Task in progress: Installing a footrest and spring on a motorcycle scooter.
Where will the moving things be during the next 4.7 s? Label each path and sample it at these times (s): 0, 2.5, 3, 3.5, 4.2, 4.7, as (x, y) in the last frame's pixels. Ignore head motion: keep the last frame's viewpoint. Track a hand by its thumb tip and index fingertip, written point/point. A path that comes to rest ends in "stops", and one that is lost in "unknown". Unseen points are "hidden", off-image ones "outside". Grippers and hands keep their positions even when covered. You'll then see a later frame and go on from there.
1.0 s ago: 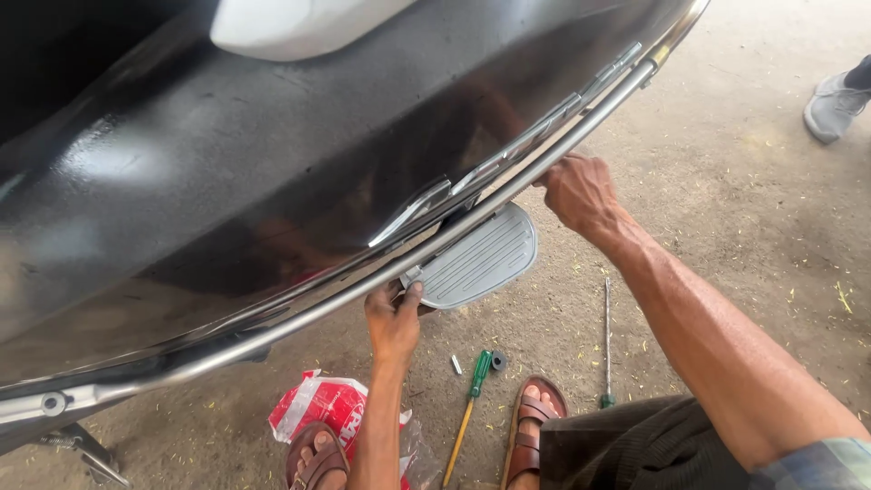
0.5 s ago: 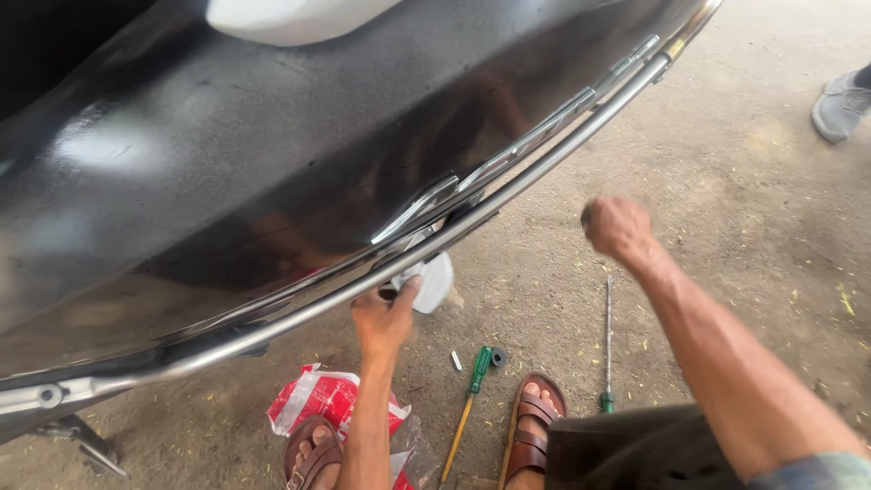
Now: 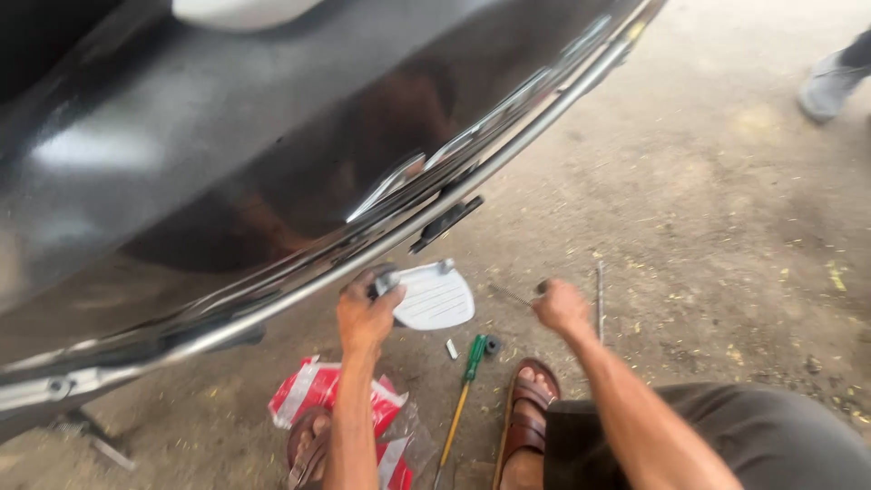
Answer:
gray ribbed footrest: (433, 298) hidden hidden hidden (468, 281) (476, 286)
long thin coil spring: (510, 294) hidden hidden hidden (528, 315) (528, 315)
small dark bushing block: (491, 346) hidden hidden hidden hidden (529, 233)

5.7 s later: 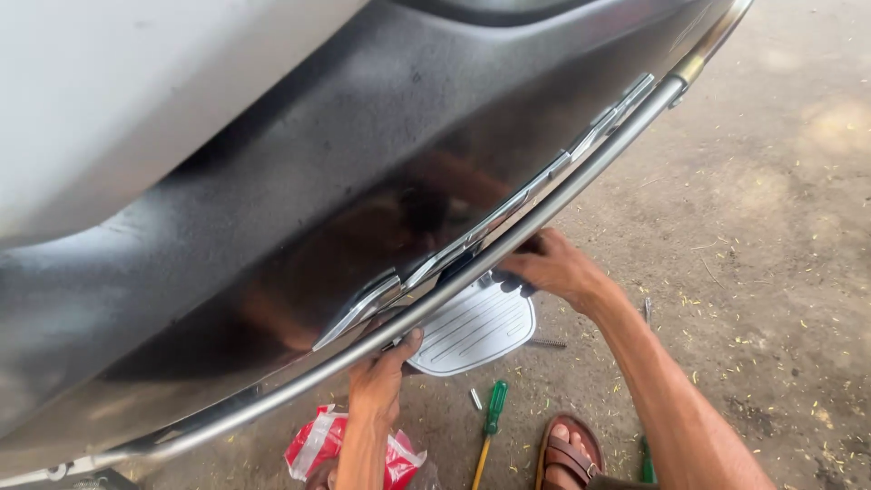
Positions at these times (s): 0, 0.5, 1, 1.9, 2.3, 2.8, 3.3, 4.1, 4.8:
gray ribbed footrest: (475, 329) (463, 322) (464, 327) (467, 319) (477, 318) (469, 313) (480, 300) (485, 308) (483, 308)
long thin coil spring: (547, 344) (547, 344) (547, 344) (547, 344) (547, 344) (547, 344) (547, 344) (631, 222) (543, 215)
right hand: (496, 260)/(491, 259) (514, 260)/(508, 246) (517, 271)/(511, 248) (515, 264)/(515, 245) (509, 266)/(509, 239) (496, 266)/(499, 244) (558, 305)/(551, 305) (602, 242)/(650, 202) (533, 221)/(559, 181)

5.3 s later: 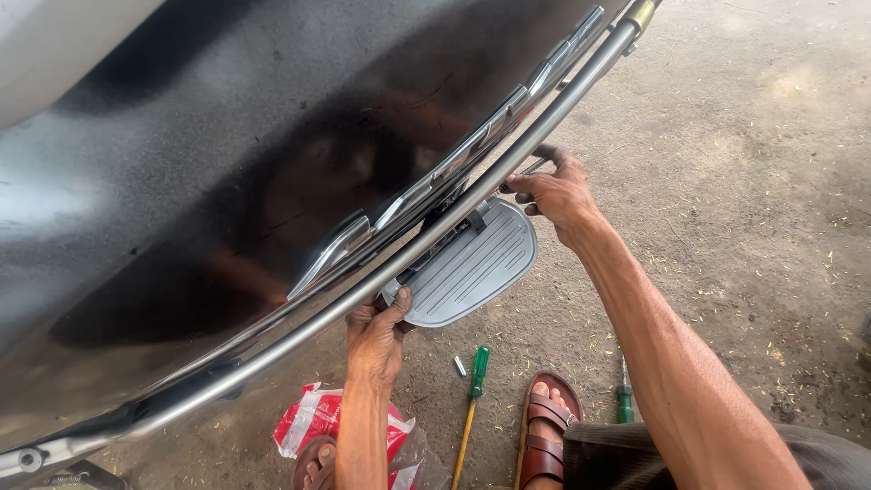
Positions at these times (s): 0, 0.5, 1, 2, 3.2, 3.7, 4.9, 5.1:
long thin coil spring: (528, 170) (521, 170) (537, 168) (574, 156) (502, 204) hidden (543, 162) (539, 162)
right hand: (512, 183)/(532, 151) (508, 186)/(522, 151) (510, 189)/(523, 157) (516, 181)/(530, 151) (486, 220)/(485, 204) (493, 200)/(487, 197) (541, 160)/(552, 144) (534, 164)/(544, 149)

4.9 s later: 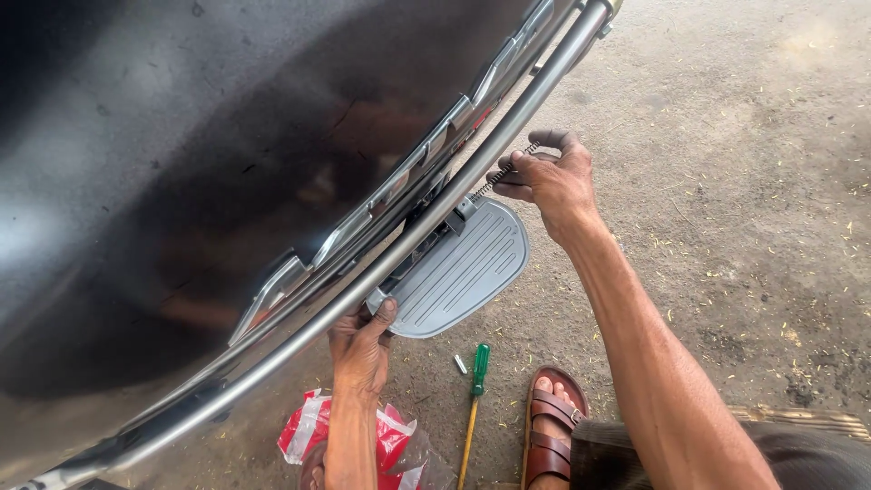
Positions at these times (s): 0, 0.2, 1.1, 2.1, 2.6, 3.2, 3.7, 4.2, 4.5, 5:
right hand: (520, 155)/(533, 134) (513, 159)/(525, 140) (501, 170)/(512, 153) (478, 218)/(469, 201) (476, 216)/(472, 201) (477, 213)/(478, 197) (477, 213)/(474, 196) (477, 212)/(477, 196) (476, 214)/(474, 199) (471, 226)/(470, 198)

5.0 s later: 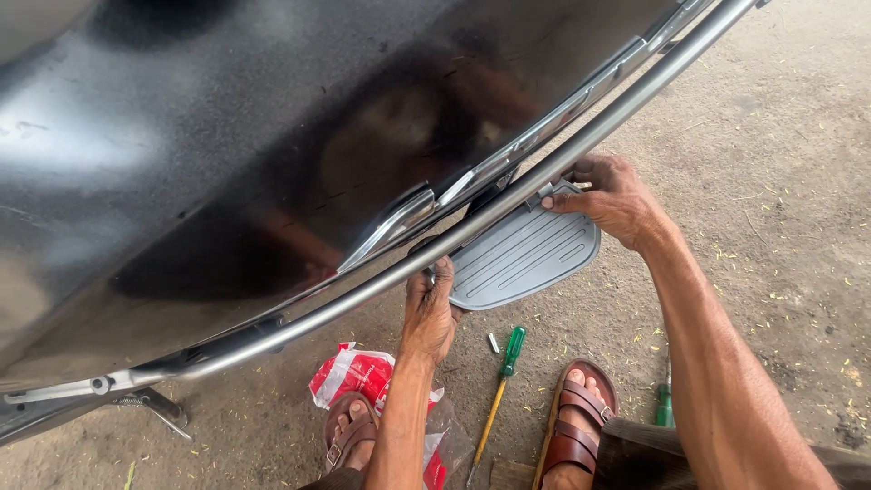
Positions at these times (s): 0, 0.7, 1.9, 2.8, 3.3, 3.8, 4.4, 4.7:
gray ribbed footrest: (524, 252) (520, 242) (528, 259) (546, 263) (544, 266) stops
short silver metal pin: (493, 343) (493, 343) (631, 186) (609, 186) (605, 186) hidden hidden hidden
small dark bushing block: (533, 201) (527, 194) (534, 205) (546, 216) (546, 220) stops
left hand: (443, 267)/(453, 258) (442, 255)/(442, 238) (458, 268)/(452, 250) (465, 279)/(467, 275) (464, 283)/(464, 276) (464, 281)/(463, 269) stops
right hand: (548, 209)/(549, 181) (553, 254)/(554, 249) (633, 180)/(615, 174) (606, 189)/(592, 172) (605, 192)/(593, 160) (595, 196)/(584, 166) stops

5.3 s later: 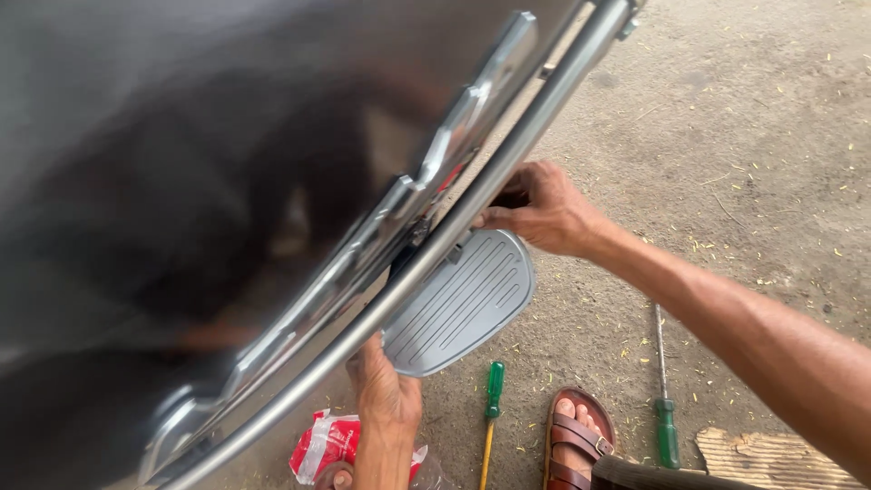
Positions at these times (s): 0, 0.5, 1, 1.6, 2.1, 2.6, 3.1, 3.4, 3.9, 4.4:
left hand: (381, 317)/(381, 308) (376, 305)/(384, 294) (376, 310)/(387, 300) (371, 325)/(387, 307) (374, 343)/(381, 330) (408, 336)/(395, 310) (412, 327)/(394, 301) (414, 324)/(405, 304) (410, 325)/(396, 302) (408, 327)/(400, 307)
right hand: (480, 227)/(481, 198) (481, 219)/(482, 209) (489, 200)/(494, 204) (482, 209)/(469, 215) (496, 209)/(494, 214) (497, 213)/(500, 212) (497, 208)/(483, 191) (496, 212)/(488, 201) (487, 217)/(480, 203) (485, 220)/(469, 189)

